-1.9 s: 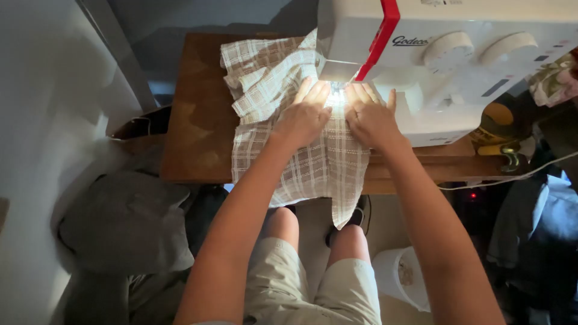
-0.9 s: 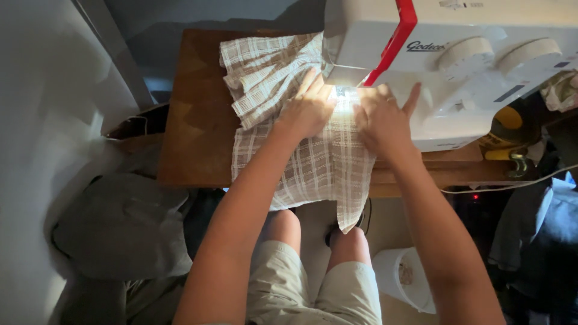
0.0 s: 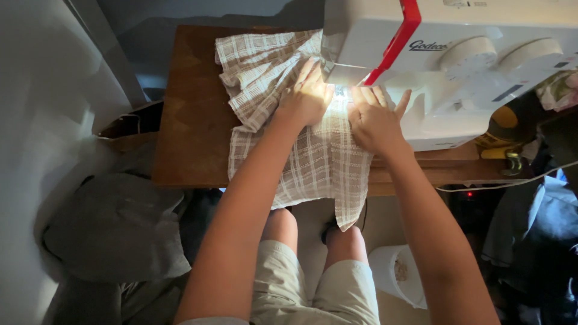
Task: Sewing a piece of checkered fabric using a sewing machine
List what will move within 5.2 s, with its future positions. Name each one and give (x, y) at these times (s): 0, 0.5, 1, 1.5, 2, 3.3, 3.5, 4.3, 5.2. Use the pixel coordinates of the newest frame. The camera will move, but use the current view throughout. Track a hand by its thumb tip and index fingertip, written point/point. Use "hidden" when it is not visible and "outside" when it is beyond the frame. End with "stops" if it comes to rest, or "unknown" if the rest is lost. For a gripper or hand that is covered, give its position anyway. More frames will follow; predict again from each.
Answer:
beige and white checkered fabric: (300, 128) (302, 127) (306, 127) (302, 137) (306, 150) (310, 144) (312, 144) (215, 153) (331, 145)
left hand: (329, 86)/(328, 70) (326, 87)/(321, 65) (326, 77)/(325, 57) (371, 198)/(360, 192) (384, 211)/(382, 197) (347, 162)/(347, 166) (348, 161)/(343, 168) (251, 142)/(242, 113) (373, 142)/(361, 136)
right hand: (354, 104)/(353, 88) (358, 107)/(354, 104) (387, 111)/(377, 102) (369, 172)/(364, 165) (370, 174)/(368, 179) (380, 154)/(376, 163) (375, 157)/(391, 160) (260, 126)/(250, 100) (390, 142)/(382, 116)

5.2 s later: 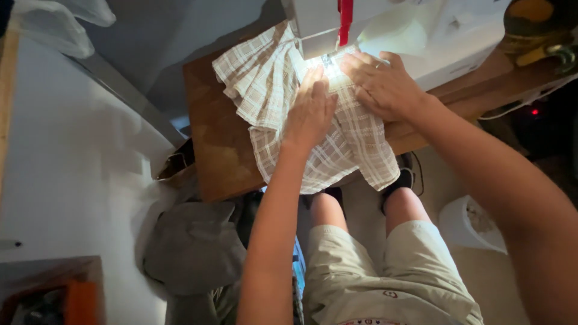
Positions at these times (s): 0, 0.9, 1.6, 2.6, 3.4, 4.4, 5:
beige and white checkered fabric: (303, 113) (311, 106) (307, 108) (297, 110) (284, 109) (285, 111) (284, 120)
left hand: (335, 94)/(327, 93) (335, 85)/(322, 80) (329, 84)/(319, 74) (320, 81)/(295, 62) (329, 105)/(311, 81) (384, 133)/(357, 120) (352, 155)/(340, 143)
right hand: (356, 88)/(343, 67) (353, 79)/(339, 58) (349, 75)/(338, 53) (337, 79)/(337, 68) (330, 95)/(327, 75) (368, 110)/(360, 112) (355, 106)/(352, 110)

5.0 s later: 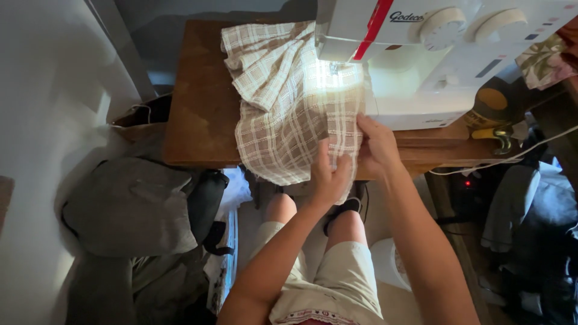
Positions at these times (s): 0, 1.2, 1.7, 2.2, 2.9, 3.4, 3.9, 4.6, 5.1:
left hand: (345, 154)/(338, 140) (385, 163)/(378, 161) (350, 137)/(350, 135) (364, 141)/(358, 125) (344, 134)/(340, 133) (340, 130)/(337, 129) (338, 107)/(334, 89) (338, 108)/(331, 91) (337, 104)/(330, 96)
right hand: (358, 115)/(353, 118) (366, 128)/(366, 133) (368, 120)/(361, 129) (368, 121)/(358, 128) (353, 125)/(357, 128) (359, 129)/(356, 126) (354, 129)/(373, 116) (346, 104)/(345, 82) (346, 103)/(348, 87)

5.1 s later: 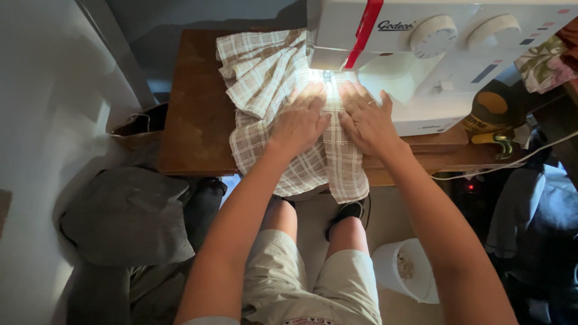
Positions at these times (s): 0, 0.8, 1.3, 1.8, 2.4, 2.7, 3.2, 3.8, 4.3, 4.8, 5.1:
beige and white checkered fabric: (293, 112) (293, 111) (296, 114) (298, 113) (298, 112) (299, 109) (299, 111) (295, 118) (298, 120) (300, 123) (302, 125)
left hand: (328, 114)/(323, 106) (326, 108)/(319, 92) (329, 106)/(320, 100) (327, 107)/(316, 101) (328, 100)/(312, 107) (324, 98)/(315, 103) (337, 169)/(328, 155) (372, 181)/(364, 180) (343, 195)/(336, 171) (350, 213)/(355, 191) (350, 185)/(354, 181)
right hand: (338, 114)/(340, 97) (337, 104)/(339, 81) (344, 101)/(343, 80) (348, 98)/(344, 86) (344, 96)/(343, 91) (359, 101)/(367, 86) (355, 161)/(359, 152) (384, 166)/(365, 157) (364, 185)/(360, 175) (369, 186)/(365, 181) (368, 189)/(367, 185)

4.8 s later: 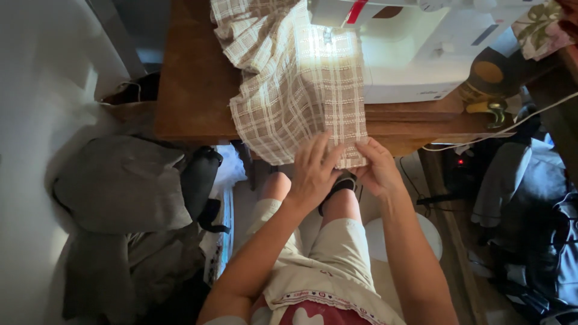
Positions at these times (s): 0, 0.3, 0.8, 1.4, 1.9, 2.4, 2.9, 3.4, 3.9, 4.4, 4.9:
beige and white checkered fabric: (291, 79) (292, 79) (289, 68) (287, 68) (288, 70) (288, 74) (288, 77) (289, 76) (290, 71) (299, 81) (307, 87)
left hand: (339, 170)/(344, 145) (339, 138)/(343, 134) (349, 155)/(335, 115) (334, 67)/(323, 61) (334, 65)/(322, 62) (331, 72)/(318, 65) (332, 79)/(317, 59) (343, 66)/(317, 70) (347, 57)/(313, 80) (358, 167)/(347, 166) (353, 138)/(353, 147)
right hand: (358, 145)/(354, 140) (357, 147)/(356, 143) (342, 73)/(340, 53) (340, 73)/(339, 54) (340, 71)/(339, 50) (342, 67)/(341, 47) (342, 64)/(346, 44) (342, 63)/(344, 49) (361, 54)/(365, 76) (372, 112)/(368, 112) (353, 160)/(375, 126)

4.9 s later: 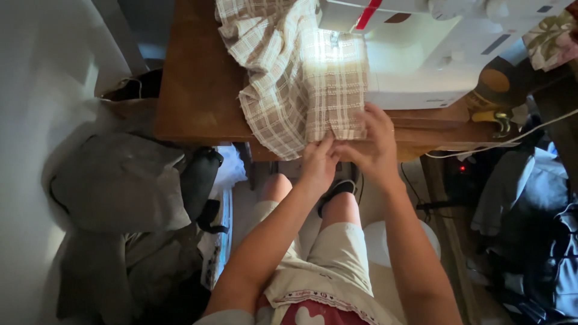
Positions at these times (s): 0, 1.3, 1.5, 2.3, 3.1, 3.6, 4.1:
beige and white checkered fabric: (293, 72) (293, 76) (299, 74) (294, 74) (296, 63) (290, 64) (288, 61)
left hand: (336, 123)/(336, 133) (347, 134)/(348, 135) (342, 133)/(341, 129) (352, 105)/(358, 114) (362, 93)/(366, 82) (331, 92)/(346, 90) (321, 110)/(321, 106)
right hand: (335, 145)/(357, 111) (354, 140)/(361, 135) (384, 128)/(387, 127) (364, 123)/(373, 114) (340, 100)/(346, 97) (341, 115)/(350, 107) (335, 113)/(330, 85)

